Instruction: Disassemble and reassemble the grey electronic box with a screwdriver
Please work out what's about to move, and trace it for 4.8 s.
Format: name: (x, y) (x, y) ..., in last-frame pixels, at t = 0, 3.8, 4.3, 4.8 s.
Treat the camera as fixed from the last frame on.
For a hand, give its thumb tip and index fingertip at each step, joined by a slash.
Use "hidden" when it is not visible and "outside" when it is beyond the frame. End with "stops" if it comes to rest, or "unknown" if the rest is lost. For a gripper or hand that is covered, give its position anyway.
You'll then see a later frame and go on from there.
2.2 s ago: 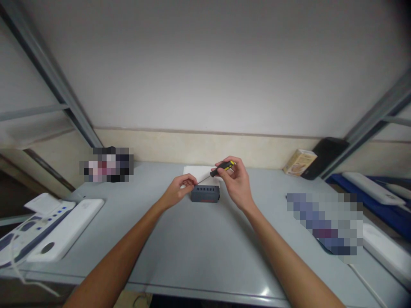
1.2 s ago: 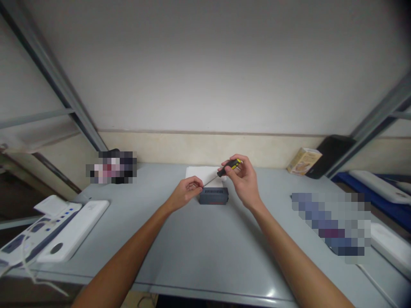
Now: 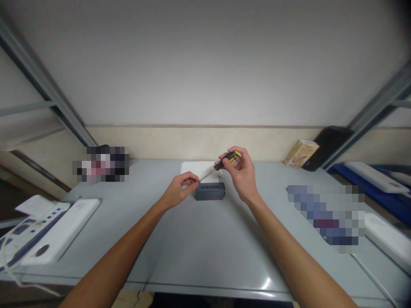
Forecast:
black and yellow screwdriver: (223, 163) hidden hidden (266, 164)
left hand: (200, 183)/(199, 184) (201, 169)/(204, 161) (191, 172)/(194, 165) (207, 192)/(209, 184)

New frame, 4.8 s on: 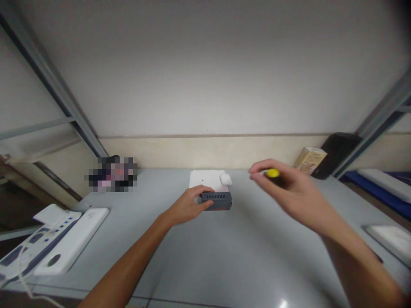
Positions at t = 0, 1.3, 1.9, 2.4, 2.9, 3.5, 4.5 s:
black and yellow screwdriver: (272, 173) (256, 175) (248, 178) (238, 172) stops
left hand: (213, 201)/(215, 193) (209, 191)/(214, 193) (223, 200)/(225, 195) (222, 199)/(224, 196) (222, 199)/(227, 196) (222, 198)/(226, 195) (224, 199)/(226, 192)
right hand: (254, 178)/(250, 176) (270, 163)/(265, 164) (259, 167)/(253, 166) (239, 165)/(236, 158) (248, 163)/(242, 151) (241, 167)/(240, 152) (241, 167)/(244, 153)

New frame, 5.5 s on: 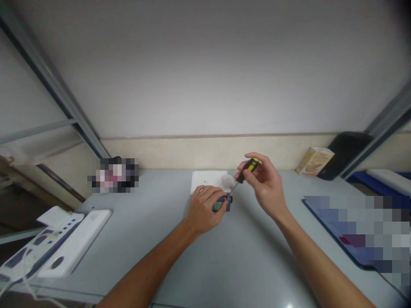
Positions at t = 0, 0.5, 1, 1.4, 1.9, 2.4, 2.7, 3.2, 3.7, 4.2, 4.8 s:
black and yellow screwdriver: (243, 174) (245, 173) (251, 168) (241, 173) (228, 178) stops
left hand: (226, 201)/(228, 196) (227, 201)/(229, 196) (207, 180)/(208, 180) (199, 184)/(201, 183) (206, 190)/(210, 190) (204, 197)/(208, 193) (205, 198)/(208, 194) stops
right hand: (244, 171)/(247, 157) (245, 169)/(249, 156) (255, 163)/(263, 157) (244, 167)/(252, 161) (228, 179)/(233, 164) (227, 181)/(231, 165) (228, 181)/(232, 165) stops

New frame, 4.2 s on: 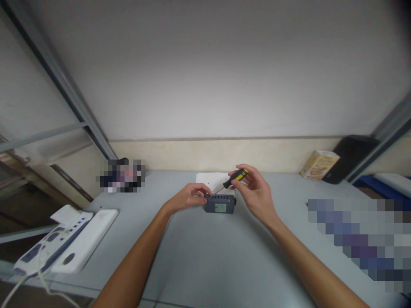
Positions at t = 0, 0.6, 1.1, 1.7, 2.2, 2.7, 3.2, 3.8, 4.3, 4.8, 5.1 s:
black and yellow screwdriver: (232, 180) (232, 180) (240, 175) (241, 174) (247, 174) (257, 188) (251, 210) (257, 205) (247, 199) (253, 204) (268, 201)
grey box cover with red lettering: hidden hidden hidden hidden hidden hidden hidden (224, 204) (226, 208) (236, 209) (249, 207)
left hand: (208, 202)/(212, 197) (209, 202)/(212, 197) (206, 187)/(207, 188) (201, 189)/(202, 188) (204, 184)/(206, 186) (215, 201)/(216, 198) (219, 232)/(226, 201) (216, 194)/(212, 206) (217, 194)/(212, 207) (227, 234)/(231, 200) (217, 226)/(226, 199)
right hand: (233, 182)/(238, 167) (233, 180)/(239, 167) (242, 173)/(249, 163) (244, 172)/(251, 163) (250, 170)/(256, 160) (253, 173)/(253, 171) (230, 202)/(239, 201) (237, 190)/(238, 199) (234, 207)/(241, 202) (245, 213)/(249, 208) (259, 211)/(265, 205)

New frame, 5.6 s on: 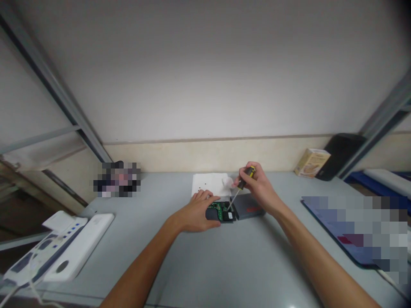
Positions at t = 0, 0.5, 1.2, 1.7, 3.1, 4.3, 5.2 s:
black and yellow screwdriver: (243, 182) (237, 185) (234, 189) stops
left hand: (221, 228)/(223, 199) (222, 226)/(222, 204) (231, 220)/(230, 204) (231, 220)/(231, 203) (231, 220)/(225, 213) (231, 221)/(225, 213) (230, 221)/(226, 209)
right hand: (242, 169)/(248, 167) (231, 181)/(236, 176) (234, 180)/(230, 180) (239, 176)/(231, 173) (233, 181)/(230, 179) (237, 178)/(233, 175) (234, 180)/(230, 173)

